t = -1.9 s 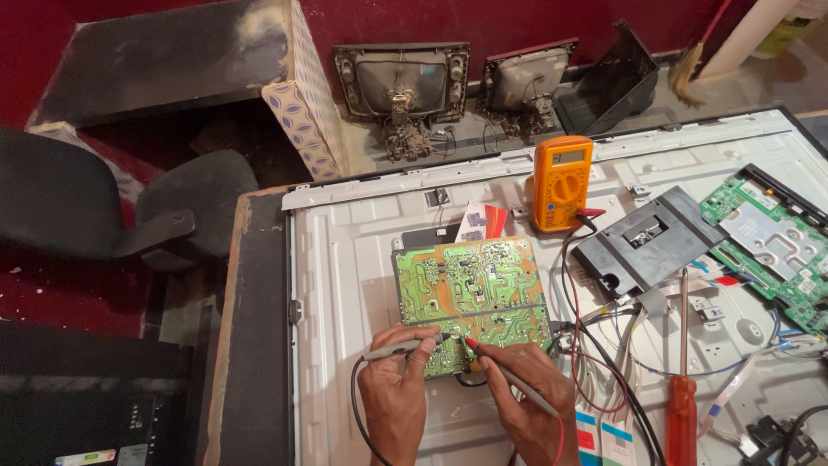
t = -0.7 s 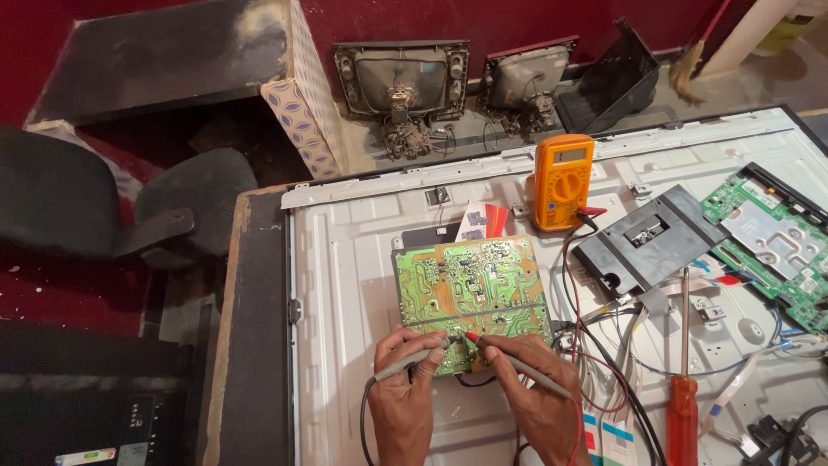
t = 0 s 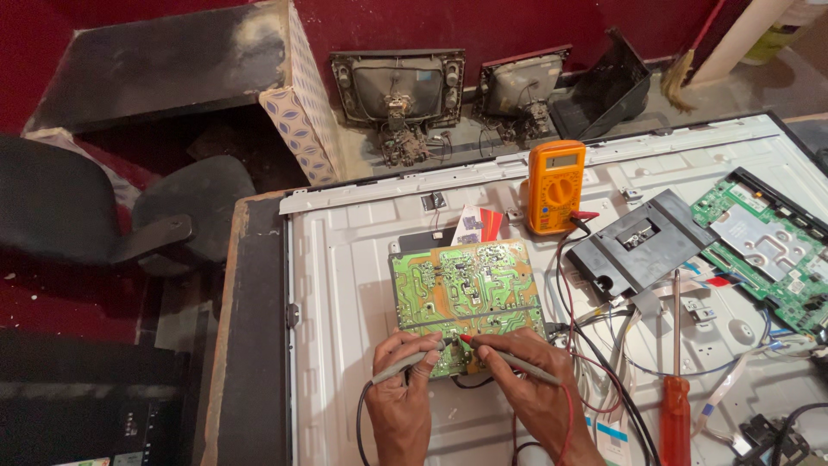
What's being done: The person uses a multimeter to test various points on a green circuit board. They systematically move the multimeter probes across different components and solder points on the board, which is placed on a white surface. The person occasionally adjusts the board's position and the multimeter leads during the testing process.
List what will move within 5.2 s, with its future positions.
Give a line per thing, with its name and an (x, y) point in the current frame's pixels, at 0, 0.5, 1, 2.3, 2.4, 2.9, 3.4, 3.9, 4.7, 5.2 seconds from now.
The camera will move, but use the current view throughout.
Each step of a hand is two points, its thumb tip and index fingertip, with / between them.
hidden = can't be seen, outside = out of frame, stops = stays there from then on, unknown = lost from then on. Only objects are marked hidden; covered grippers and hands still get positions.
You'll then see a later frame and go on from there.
grey multimeter probe with red tip: (511, 360) (510, 356) (520, 355) (512, 339) (511, 340) (509, 338) (511, 345) (517, 350) stops
left hand: (433, 353)/(435, 346) (436, 356)/(437, 347) (444, 354)/(443, 346) (436, 343)/(436, 333) (436, 342)/(434, 333) (431, 340)/(431, 331) (433, 341)/(431, 329) (439, 345)/(438, 334) (441, 348)/(442, 342) (441, 349)/(443, 341)

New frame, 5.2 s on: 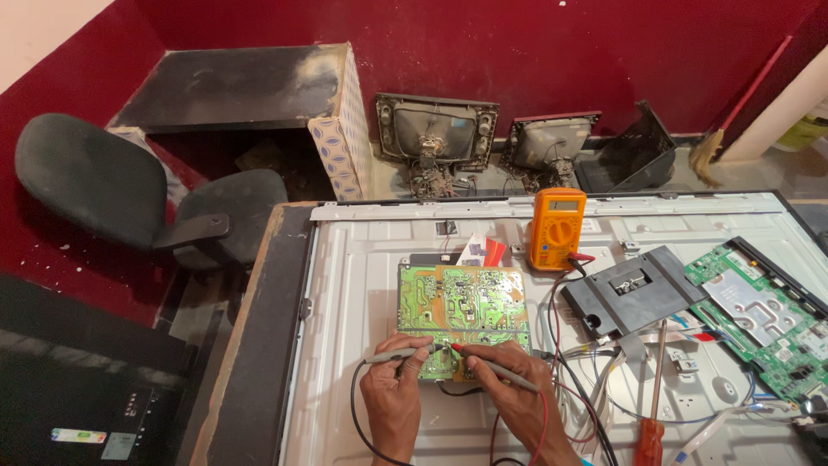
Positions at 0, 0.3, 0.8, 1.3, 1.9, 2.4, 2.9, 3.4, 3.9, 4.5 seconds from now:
grey multimeter probe with red tip: (493, 366) (493, 366) (492, 366) (495, 366) (496, 370) (499, 368) (499, 367) (498, 365) (502, 389) hidden
grey multimeter probe with black lead: (400, 353) (399, 353) (399, 351) (399, 351) (394, 349) (396, 349) (396, 349) (395, 350) (357, 368) (354, 404)
left hand: (424, 350)/(427, 344) (425, 350)/(427, 344) (425, 348)/(427, 344) (424, 345)/(428, 343) (417, 344)/(421, 337) (421, 344)/(422, 338) (420, 343)/(423, 340) (420, 344)/(422, 340) (383, 357)/(384, 349) (363, 401)/(370, 388)
right hand: (472, 360)/(466, 347) (472, 360)/(466, 347) (471, 360)/(466, 346) (472, 359)/(468, 345) (474, 363)/(468, 349) (477, 362)/(471, 349) (476, 361)/(472, 348) (477, 362)/(472, 347) (480, 378)/(480, 355) unknown

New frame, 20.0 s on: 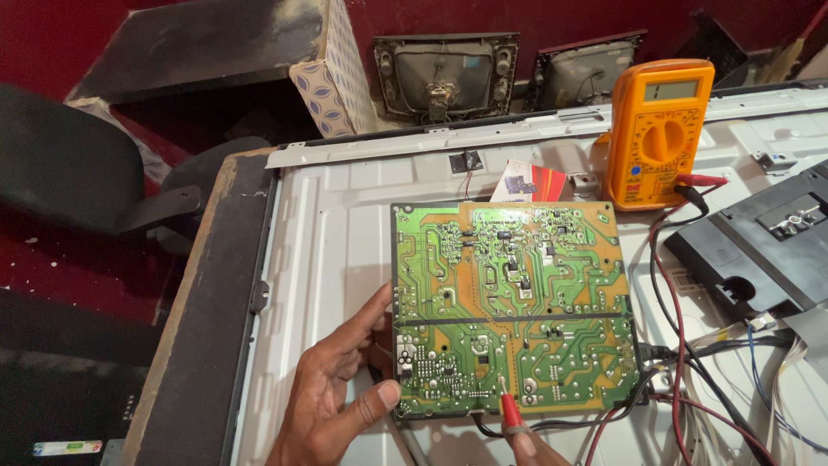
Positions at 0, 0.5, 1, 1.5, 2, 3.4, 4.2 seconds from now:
grey multimeter probe with red tip: hidden hidden hidden (499, 436) outside outside (565, 429)
grey multimeter probe with black lead: (413, 445) (413, 445) (413, 445) (413, 445) (413, 445) (358, 383) (391, 384)
left hand: (396, 381)/(387, 293) (394, 384)/(387, 296) (395, 386)/(388, 291) (388, 378)/(385, 282) (346, 387)/(365, 273) (412, 374)/(407, 352) (438, 363)/(437, 352)

